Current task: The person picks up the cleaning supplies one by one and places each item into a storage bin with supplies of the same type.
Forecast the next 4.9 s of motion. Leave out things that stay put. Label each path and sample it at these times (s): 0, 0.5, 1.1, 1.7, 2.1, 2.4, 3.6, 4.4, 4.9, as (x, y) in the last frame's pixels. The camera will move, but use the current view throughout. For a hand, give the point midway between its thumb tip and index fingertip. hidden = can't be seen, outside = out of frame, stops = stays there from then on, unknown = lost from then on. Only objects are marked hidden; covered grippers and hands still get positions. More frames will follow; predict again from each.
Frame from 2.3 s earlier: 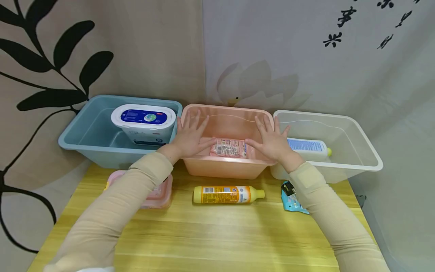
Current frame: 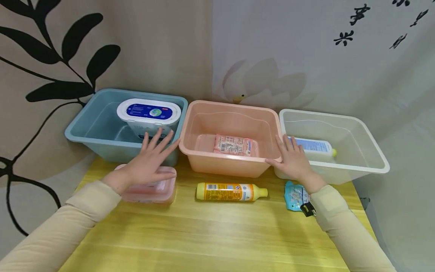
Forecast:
pink pack of wipes: (145, 185) (145, 185) (145, 185) (145, 185) (145, 185) (145, 185) (144, 185) (140, 183) (138, 177)
left hand: (174, 157) (163, 169) (158, 181) (154, 184) (151, 185) (151, 186) (148, 189) (145, 188) (143, 184)

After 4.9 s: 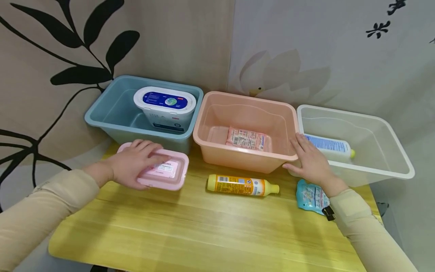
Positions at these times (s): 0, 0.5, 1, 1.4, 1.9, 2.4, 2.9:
pink pack of wipes: (152, 166) (152, 160) (150, 149) (147, 143) (145, 139) (140, 132) (139, 117)
left hand: (157, 173) (157, 167) (155, 156) (153, 150) (152, 145) (148, 139) (148, 124)

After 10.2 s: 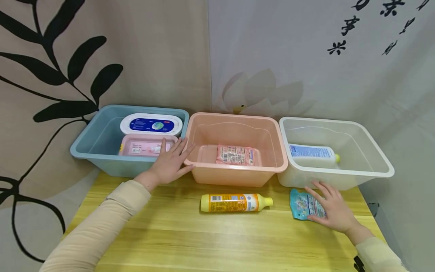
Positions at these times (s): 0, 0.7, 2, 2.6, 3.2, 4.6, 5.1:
light blue refill pouch: (311, 206) (311, 206) (311, 205) (311, 205) (312, 205) (303, 199) (298, 195)

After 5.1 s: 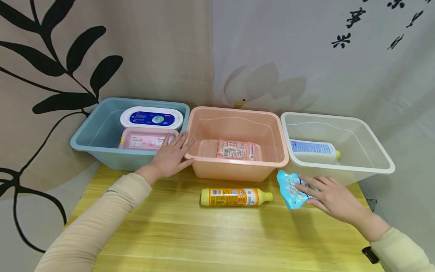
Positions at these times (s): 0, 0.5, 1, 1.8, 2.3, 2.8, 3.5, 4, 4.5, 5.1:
light blue refill pouch: (299, 191) (295, 185) (293, 182) (283, 155) (270, 144) (257, 137) (242, 139) (239, 142) (238, 145) (237, 150)
right hand: (294, 193) (290, 187) (291, 184) (279, 157) (267, 147) (254, 141) (238, 143) (235, 144) stops

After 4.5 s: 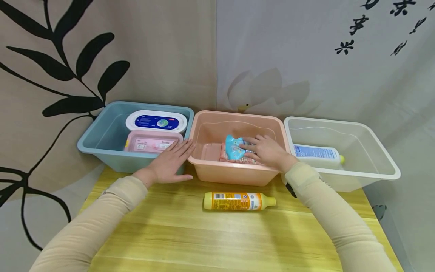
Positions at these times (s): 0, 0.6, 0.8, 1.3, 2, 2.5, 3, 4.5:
light blue refill pouch: (241, 149) (241, 153) (241, 160) stops
right hand: (237, 151) (239, 149) (241, 144) (246, 143) (263, 173) (266, 195) (259, 203) (245, 203)

